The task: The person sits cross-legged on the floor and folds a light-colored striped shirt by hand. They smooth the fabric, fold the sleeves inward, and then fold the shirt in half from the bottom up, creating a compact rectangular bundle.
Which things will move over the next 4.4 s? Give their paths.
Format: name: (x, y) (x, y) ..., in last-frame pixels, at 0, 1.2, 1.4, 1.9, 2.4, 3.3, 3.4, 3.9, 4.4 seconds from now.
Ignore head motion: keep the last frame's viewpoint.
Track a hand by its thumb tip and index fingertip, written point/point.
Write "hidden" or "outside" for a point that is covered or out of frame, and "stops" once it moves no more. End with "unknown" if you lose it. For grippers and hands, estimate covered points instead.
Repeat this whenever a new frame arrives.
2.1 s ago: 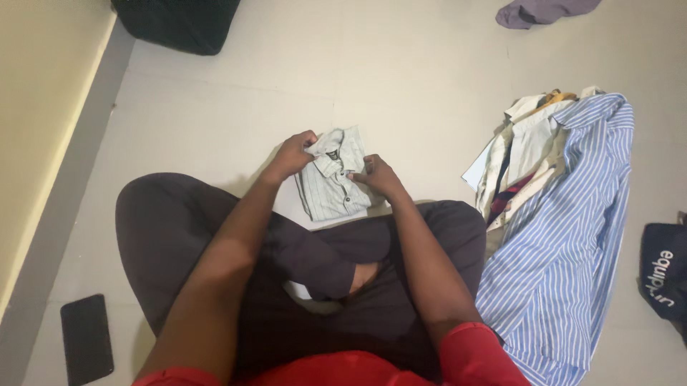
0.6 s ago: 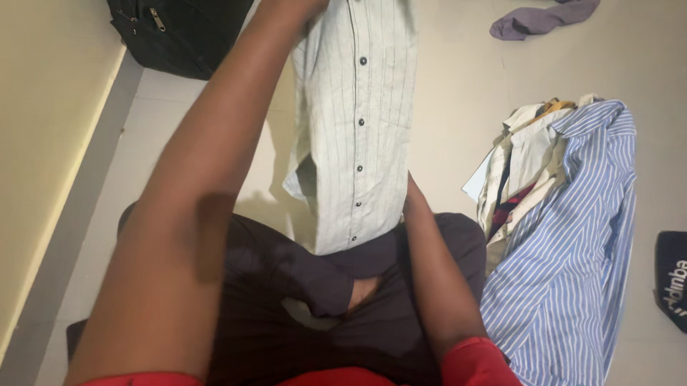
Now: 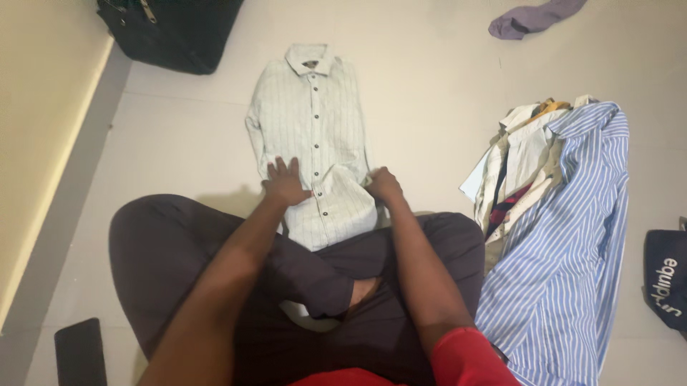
pale green striped button-up shirt: (313, 145) (328, 149) (323, 149) (329, 139) (328, 145) (332, 138) (334, 139) (335, 142) (344, 122)
left hand: (313, 193)/(291, 158) (283, 151)/(283, 156) (237, 141)/(242, 147) (288, 167)/(257, 155) (291, 195)/(275, 193) (269, 102)/(259, 104) (268, 93)/(260, 90) (307, 105)/(300, 87) (350, 81)/(338, 64)
right hand: (363, 187)/(374, 175) (364, 204)/(363, 164) (375, 197)/(374, 160) (391, 176)/(413, 160) (399, 188)/(411, 183) (347, 180)/(357, 147) (348, 179)/(357, 146) (351, 172)/(360, 143) (347, 162)/(355, 139)

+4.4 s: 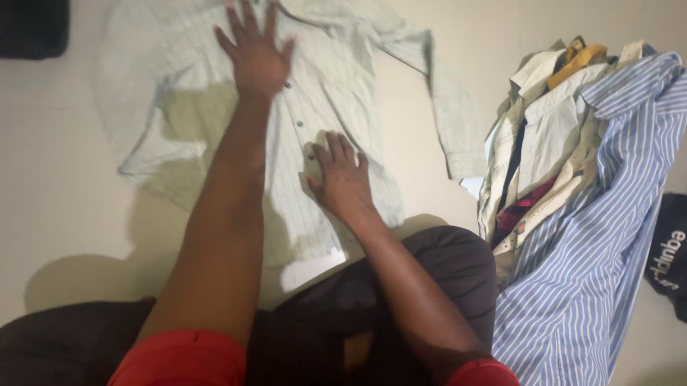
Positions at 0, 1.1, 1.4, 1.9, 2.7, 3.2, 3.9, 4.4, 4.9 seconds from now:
pale green striped button-up shirt: (295, 113) (307, 141) (283, 146) (306, 142) (273, 154) (276, 144) (281, 119) (285, 119) (281, 114)
left hand: (293, 37)/(267, 5) (252, 209)/(249, 203) (210, 213)/(214, 202) (239, 215)/(218, 190) (196, 204)/(135, 182) (249, 176)/(203, 139) (422, 52)/(436, 20) (433, 63)/(421, 55) unknown
right hand: (310, 179)/(316, 143) (404, 170)/(404, 168) (408, 183)/(420, 166) (391, 189)/(403, 167) (359, 191)/(367, 159) (344, 184)/(353, 170) (300, 194)/(308, 178) (294, 200)/(300, 182) (296, 198)/(298, 180)

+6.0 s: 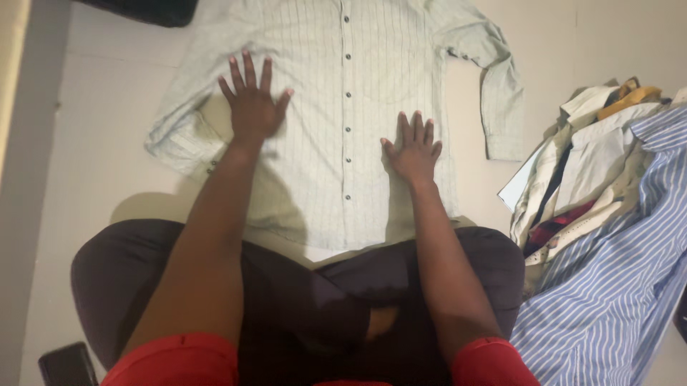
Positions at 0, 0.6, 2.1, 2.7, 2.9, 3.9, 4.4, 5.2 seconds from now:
pale green striped button-up shirt: (343, 107) (337, 103) (342, 121) stops
left hand: (291, 93)/(267, 60) (263, 140)/(230, 121) (342, 206)/(340, 191) (342, 199)/(343, 191) (339, 199)/(345, 190) (342, 196)/(345, 195) stops
right hand: (383, 143)/(404, 114) (410, 155)/(421, 148) (350, 218)/(361, 208) (351, 203)/(358, 194) (355, 202)/(357, 198) (356, 197)/(356, 198) stops

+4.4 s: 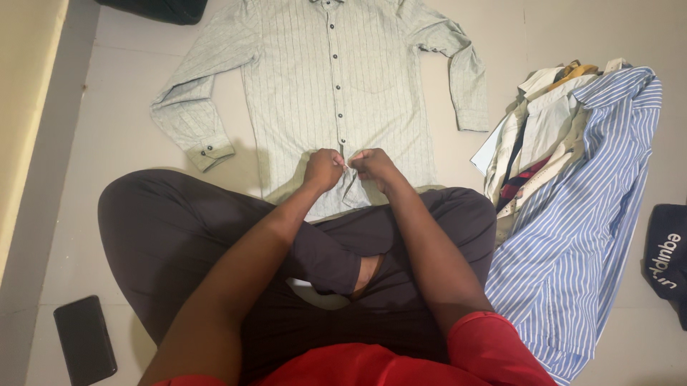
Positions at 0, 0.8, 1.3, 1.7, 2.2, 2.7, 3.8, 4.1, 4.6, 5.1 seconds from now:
left hand: (344, 168)/(342, 166) (341, 165)/(343, 166) (340, 161)/(341, 162) (339, 162)/(341, 162) (340, 163)/(342, 165) (340, 162)/(341, 163) (343, 161)/(341, 163) (344, 170)/(336, 163) (346, 172)/(352, 156) (339, 183)/(323, 140)
right hand: (351, 163)/(353, 164) (350, 164)/(352, 163) (352, 165)/(357, 154) (351, 166)/(361, 156) (352, 167)/(362, 159) (351, 164)/(359, 156) (358, 168)/(360, 162) (357, 183)/(360, 163) (380, 160)/(379, 152) (365, 153)/(376, 135)

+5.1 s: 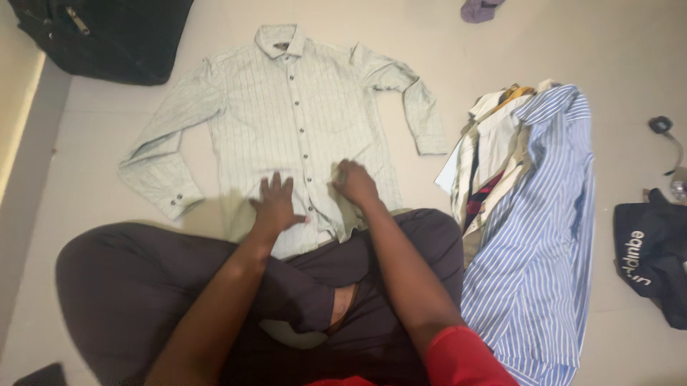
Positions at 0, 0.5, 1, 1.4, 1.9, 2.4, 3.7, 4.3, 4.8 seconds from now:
left hand: (310, 219)/(290, 178) (302, 214)/(286, 178) (303, 211)/(286, 177) (307, 208)/(292, 177) (302, 179)/(300, 172) (307, 179)/(306, 173) (307, 178)/(310, 177) stops
right hand: (333, 185)/(341, 167) (326, 188)/(337, 156) (325, 186)/(333, 158) (320, 192)/(325, 158) (314, 189)/(325, 184) (311, 187)/(323, 179) (318, 177)/(321, 176) stops

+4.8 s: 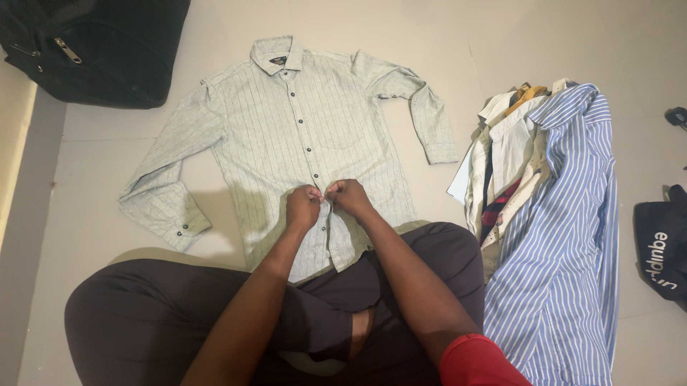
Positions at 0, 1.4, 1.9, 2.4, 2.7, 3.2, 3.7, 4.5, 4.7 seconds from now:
left hand: (318, 197)/(320, 196) (322, 193)/(318, 191) (320, 193)/(319, 192) (320, 193)/(320, 192) (319, 192)/(319, 191) (320, 193)/(320, 191) (322, 193)/(320, 189) (309, 199)/(312, 189) (304, 199)/(305, 186)
right hand: (329, 195)/(328, 197) (328, 191)/(328, 191) (328, 191)/(329, 191) (327, 192)/(329, 191) (326, 194)/(331, 186) (327, 193)/(338, 186) (330, 193)/(334, 185) (336, 190)/(338, 186) (339, 186)/(337, 184)

